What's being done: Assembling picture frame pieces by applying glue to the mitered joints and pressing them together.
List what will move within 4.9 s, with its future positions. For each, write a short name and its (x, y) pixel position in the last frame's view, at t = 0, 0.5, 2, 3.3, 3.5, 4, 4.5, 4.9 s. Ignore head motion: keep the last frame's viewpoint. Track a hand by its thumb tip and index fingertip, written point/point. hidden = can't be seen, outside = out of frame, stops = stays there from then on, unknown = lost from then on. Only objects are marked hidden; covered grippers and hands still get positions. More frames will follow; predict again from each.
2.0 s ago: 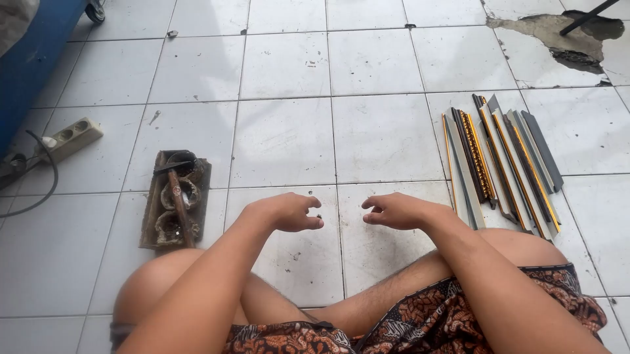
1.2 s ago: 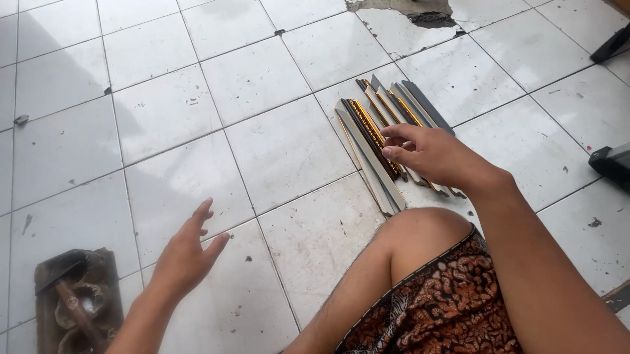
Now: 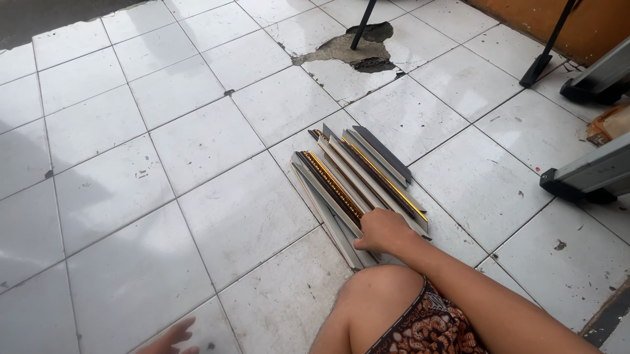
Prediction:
small white glue bottle: outside outside outside outside outside outside (64, 326) (31, 349)
long gray frame piece with dark back: (333, 206) (336, 193) (318, 226) stops
right hand: (356, 236)/(376, 242) (365, 213)/(362, 223) outside outside outside outside outside outside

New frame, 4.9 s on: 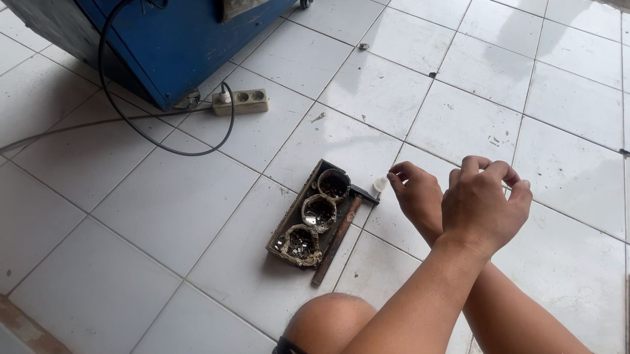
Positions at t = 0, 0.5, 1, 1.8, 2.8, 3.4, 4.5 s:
long gray frame piece with gold trim: hidden hidden outside outside outside outside (549, 293)
left hand: (518, 185)/(510, 186) (515, 188)/(508, 187) (492, 281)/(501, 248) (449, 302)/(446, 261) (438, 294)/(433, 265) (465, 300)/(458, 279) (537, 309)/(540, 287)
right hand: (393, 177)/(393, 173) (439, 211)/(440, 208) outside outside outside outside outside/(595, 296)

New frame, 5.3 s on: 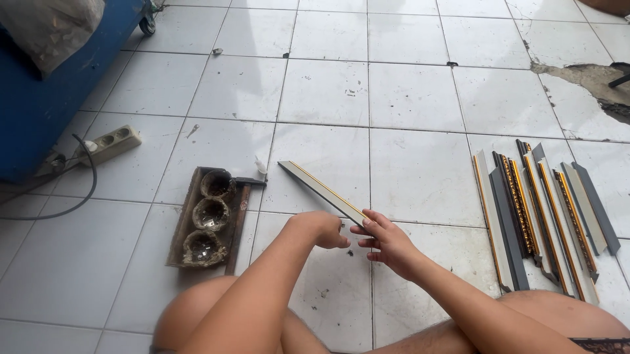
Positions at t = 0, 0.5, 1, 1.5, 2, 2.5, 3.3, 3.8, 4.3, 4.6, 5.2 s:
small white glue bottle: (261, 167) (261, 167) (261, 167) (261, 167) (261, 167) (261, 167) (261, 167) (261, 167) (255, 168) (298, 166) (443, 204)
short gray frame piece with gold trim: (597, 206) (597, 206) (597, 206) (610, 211) outside (404, 176) (386, 197) (384, 189) stops
left hand: (343, 241)/(334, 236) (345, 230)/(343, 210) (347, 239)/(349, 209) (321, 256)/(332, 224) (345, 244)/(351, 212) (342, 255)/(343, 238) (335, 252)/(334, 237) (326, 251)/(321, 241) (318, 240)/(313, 236) (339, 249)/(334, 245) (336, 248)/(331, 245)
right hand: (365, 218)/(365, 212) (391, 222)/(398, 195) outside outside/(627, 245) outside (407, 212)/(411, 202) (384, 204)/(385, 211) (270, 176)/(272, 170) (244, 167)/(246, 161) (289, 167)/(289, 159) (439, 215)/(444, 200)

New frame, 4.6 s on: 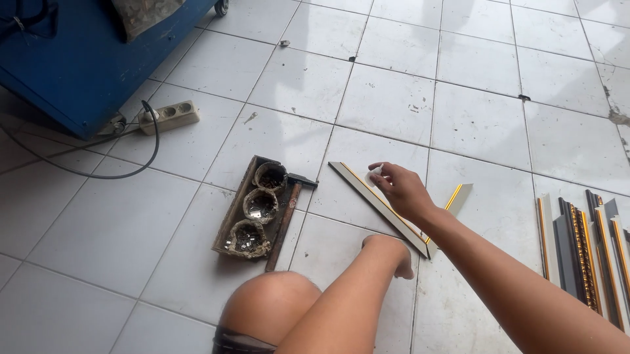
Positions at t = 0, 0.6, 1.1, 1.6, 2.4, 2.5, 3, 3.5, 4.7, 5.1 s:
small white glue bottle: (374, 176) (526, 250) (499, 254) stops
long gray frame piece with gold trim: (379, 207) (379, 207) (379, 207) (379, 207) (386, 200) (381, 199) (368, 210) stops
left hand: (402, 270)/(393, 264) (400, 269)/(393, 264) (396, 277)/(387, 277) (460, 234)/(454, 240) (428, 252)/(444, 233) (423, 250)/(434, 236) (422, 249)/(426, 237) (422, 247)/(427, 235) (422, 242)/(435, 236) (422, 243)/(436, 244)
right hand: (373, 176)/(371, 168) (524, 261)/(530, 245) (496, 263)/(498, 248) (557, 246)/(575, 238) (457, 251)/(452, 261) (455, 246)/(453, 260) (449, 242)/(445, 256) (444, 241)/(444, 256) (439, 249)/(440, 257) (444, 258)/(437, 261)

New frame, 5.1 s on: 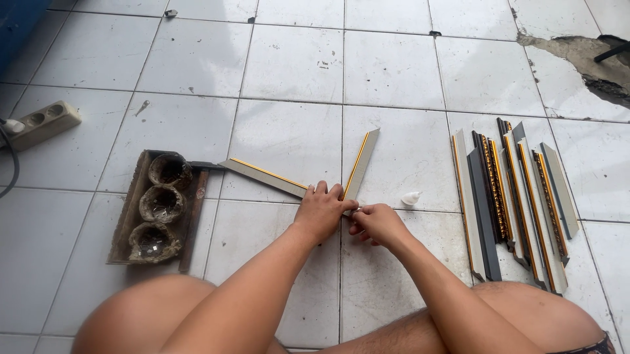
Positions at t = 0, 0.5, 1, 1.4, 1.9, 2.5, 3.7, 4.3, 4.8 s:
small white glue bottle: (411, 198) (411, 198) (414, 197) (371, 217) (363, 222) stops
right hand: (356, 218)/(353, 223) (448, 193)/(449, 202) (413, 208)/(418, 186) (368, 227)/(372, 226) (366, 230)/(372, 231) (364, 230)/(371, 236) (358, 228)/(371, 242) stops

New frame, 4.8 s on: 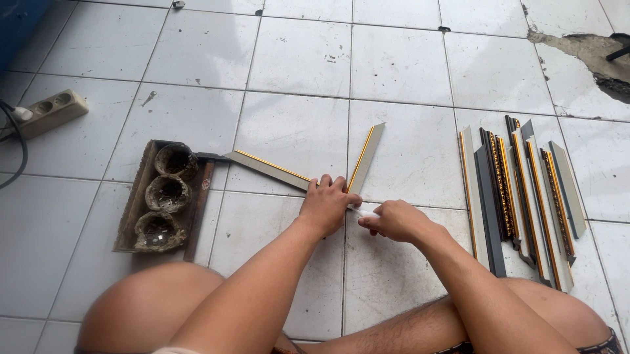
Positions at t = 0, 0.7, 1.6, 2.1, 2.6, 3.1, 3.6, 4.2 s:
small white glue bottle: (365, 213) (405, 184) (405, 194) stops
left hand: (339, 203)/(355, 203) (339, 204)/(355, 203) (337, 206)/(354, 202) (338, 206)/(354, 204) (338, 206)/(353, 205) (338, 203)/(354, 201) (348, 214)/(353, 186) (347, 202)/(348, 187)
right hand: (364, 222)/(376, 236) (403, 196)/(401, 184) (361, 219)/(357, 216) (368, 224)/(362, 220) (368, 229)/(363, 226) (370, 217)/(376, 236) (366, 211)/(372, 225) (364, 220)/(369, 219)

